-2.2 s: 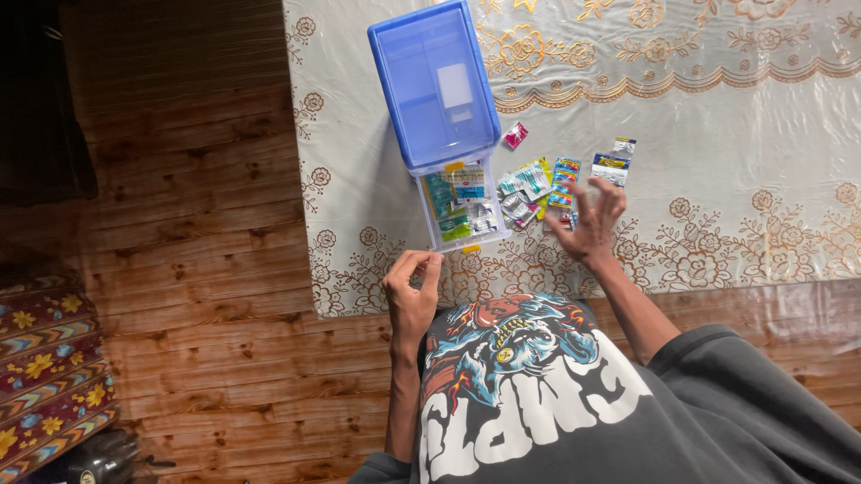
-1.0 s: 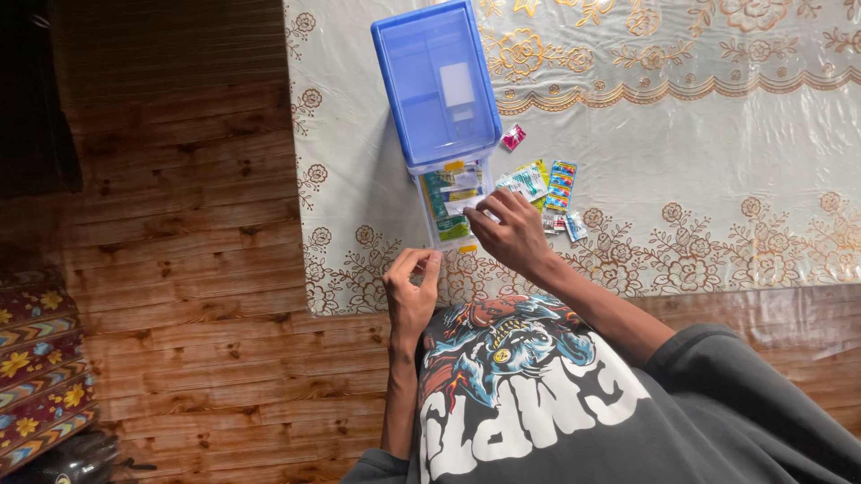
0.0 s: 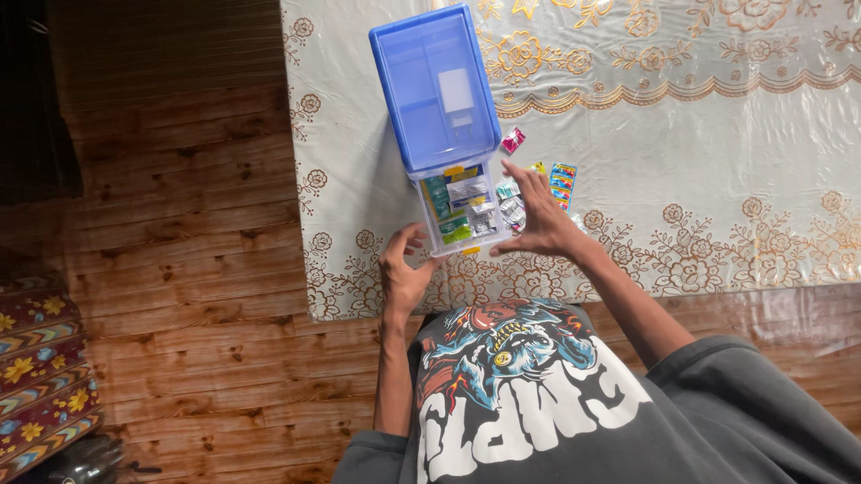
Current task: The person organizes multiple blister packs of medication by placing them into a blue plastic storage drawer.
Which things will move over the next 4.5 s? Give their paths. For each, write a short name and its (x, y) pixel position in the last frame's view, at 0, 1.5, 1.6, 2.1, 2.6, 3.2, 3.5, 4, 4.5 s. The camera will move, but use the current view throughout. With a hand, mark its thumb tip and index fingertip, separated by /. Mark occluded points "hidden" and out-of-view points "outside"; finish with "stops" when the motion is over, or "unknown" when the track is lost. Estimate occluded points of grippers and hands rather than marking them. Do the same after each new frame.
blue plastic drawer cabinet: (435, 89) (440, 106) (438, 109) (416, 97) (416, 45) stops
clear plastic drawer with yellow handle: hidden (453, 205) (453, 216) (446, 204) (442, 197) (446, 177) (449, 175) (464, 173) (447, 156)
left hand: (445, 257)/(425, 222) (427, 229)/(414, 190) (427, 230)/(426, 201) (423, 231)/(428, 197) (420, 242)/(410, 243) (419, 214)/(412, 212) (426, 204)/(403, 197) (444, 210)/(434, 207) (432, 200)/(416, 187)
right hand: (491, 255)/(505, 160) (531, 192)/(494, 211) (520, 197)/(491, 228) (480, 182)/(492, 213) (566, 158)/(566, 158) (517, 185)/(512, 177) (490, 194)/(498, 173) (507, 203)/(516, 180) (485, 186)/(497, 165)

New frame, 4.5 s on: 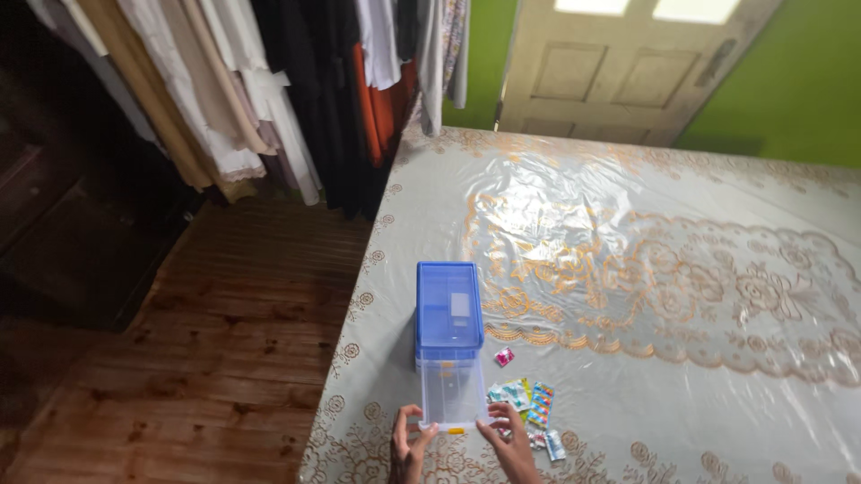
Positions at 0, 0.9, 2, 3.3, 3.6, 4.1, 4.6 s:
left hand: (434, 427)/(422, 414) (415, 430)/(396, 417) (438, 430)/(409, 409) (439, 426)/(420, 412) (440, 424)/(422, 411) (440, 424)/(408, 404) (436, 425)/(436, 420)

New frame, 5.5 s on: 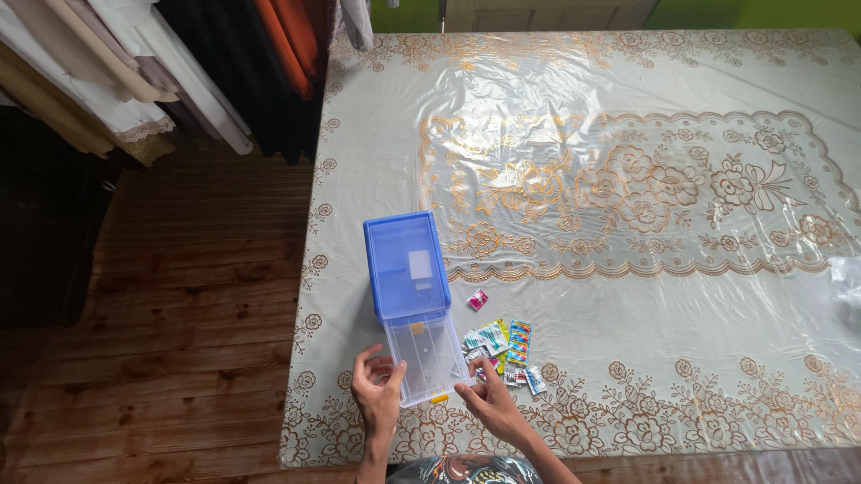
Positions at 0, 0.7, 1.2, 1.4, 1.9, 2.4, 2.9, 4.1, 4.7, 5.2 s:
white and teal blister pack: (492, 339) (492, 339) (492, 339) (492, 339) (492, 339) (492, 339) (492, 339) (490, 333) (411, 341) (405, 355)
left hand: (404, 365)/(389, 349) (394, 362)/(389, 356) (383, 366)/(378, 357) (383, 370)/(375, 365) (385, 373)/(382, 362) (386, 372)/(381, 360) (390, 366)/(369, 354) (408, 408)/(391, 396) (397, 410)/(397, 406) (374, 415)/(392, 413)
right hand: (458, 387)/(468, 377) (453, 390)/(462, 386) (453, 393)/(462, 388) (452, 396)/(460, 389) (452, 397)/(460, 390) (452, 396)/(460, 389) (454, 396)/(461, 387) (496, 350)/(502, 332) (402, 373)/(411, 347) (505, 373)/(505, 359)

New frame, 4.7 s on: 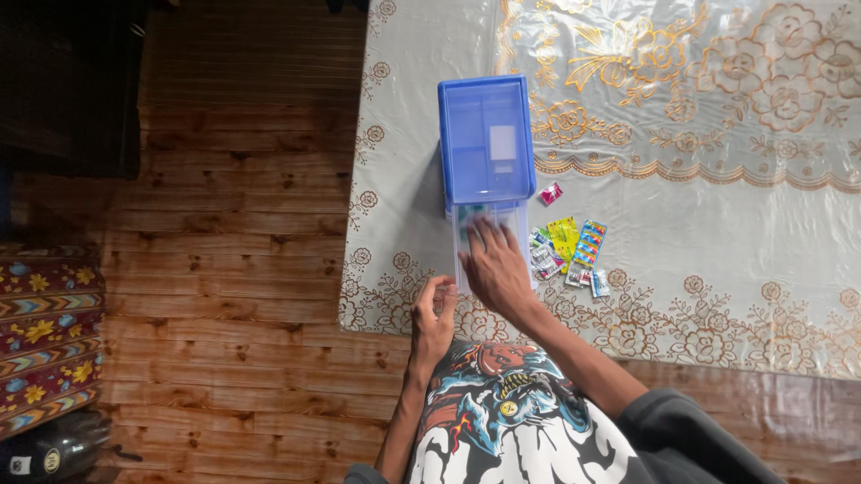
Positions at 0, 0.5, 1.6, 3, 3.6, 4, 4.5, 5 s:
blue and orange striped medicine strip: (588, 246) (588, 246) (596, 248) (486, 233) stops
silver blister pack with yellow stripe: hidden hidden hidden (551, 259) (520, 269) (529, 279) (591, 289) (506, 268)
silver and magenta blister pack: (546, 262) (546, 262) (546, 262) (546, 262) (547, 269) (564, 279) (549, 271) (551, 263)
small blue and silver blister pack: (600, 282) hidden hidden (615, 280) (609, 287) (606, 284) (613, 278) (621, 269)
left hand: (453, 285)/(452, 281) (429, 286)/(445, 286) (586, 289)/(585, 279) (589, 339)/(585, 328) (535, 274)/(522, 250) (551, 284)/(534, 257) (536, 271)/(537, 280) (509, 317)/(506, 311)
right hand: (461, 250)/(473, 224) (570, 263)/(574, 249) (589, 277)/(584, 259) (596, 294)/(622, 274) (597, 296)/(616, 284) (599, 295)/(617, 272) (604, 292)/(609, 278) (526, 263)/(521, 252)

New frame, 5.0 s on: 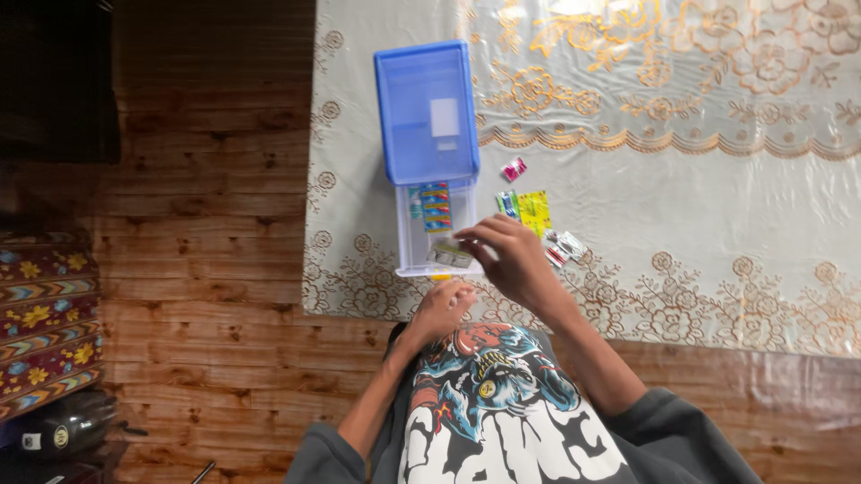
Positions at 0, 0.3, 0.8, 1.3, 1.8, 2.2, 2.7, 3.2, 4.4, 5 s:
silver blister pack with dark print: (554, 251) (554, 251) (554, 251) (554, 251) (555, 252) (559, 252) (518, 279) (441, 254) stops
small blue and silver blister pack: (572, 245) (572, 245) (576, 248) (574, 254) (583, 261) (586, 256) (581, 256) (581, 256) (576, 267) (589, 268)
left hand: (472, 296)/(472, 290) (456, 304)/(454, 291) (513, 279)/(498, 247) (509, 251)/(501, 237) (547, 262)/(538, 251) (545, 253)/(540, 252) (508, 279)/(506, 266) (421, 247)/(427, 239) (563, 277)/(559, 261) (518, 250)/(503, 225)
right hand: (466, 246)/(459, 235) (439, 240)/(439, 231) (567, 250)/(574, 234) (571, 268)/(579, 251) (588, 274)/(585, 269) (578, 274)/(579, 265) (538, 280)/(534, 277) (455, 251)/(463, 251) (579, 277)/(586, 261) (594, 268)/(592, 260)

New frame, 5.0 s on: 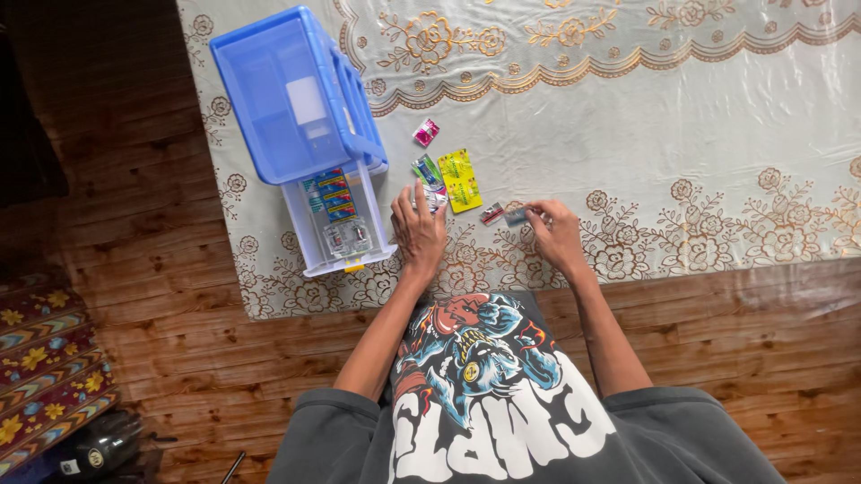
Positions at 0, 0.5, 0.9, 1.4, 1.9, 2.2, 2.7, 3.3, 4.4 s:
silver and magenta blister pack: (433, 199) (382, 225) (316, 257) (477, 176) (506, 202) (456, 209) (337, 246) (319, 249) (319, 249)
small blue and silver blister pack: (518, 215) (496, 229) stops
small green blister pack: (426, 171) (426, 171) (426, 171) (426, 171) (424, 160) (445, 247) (447, 244) (444, 256) (333, 239)
left hand: (445, 208)/(422, 185) (448, 239)/(446, 215) (314, 257)/(306, 249) (445, 267)/(451, 256) (447, 175)/(423, 151) (451, 196)/(440, 190) (435, 229)/(432, 213) (441, 254)/(438, 248) (323, 237)/(320, 222)
right hand: (528, 212)/(527, 203) (456, 224)/(452, 211) (345, 239)/(328, 235) (509, 170)/(509, 164) (532, 203)/(530, 192) (483, 205)/(480, 194) (359, 233)/(352, 225) (381, 200)/(380, 194) (349, 233)/(349, 222)

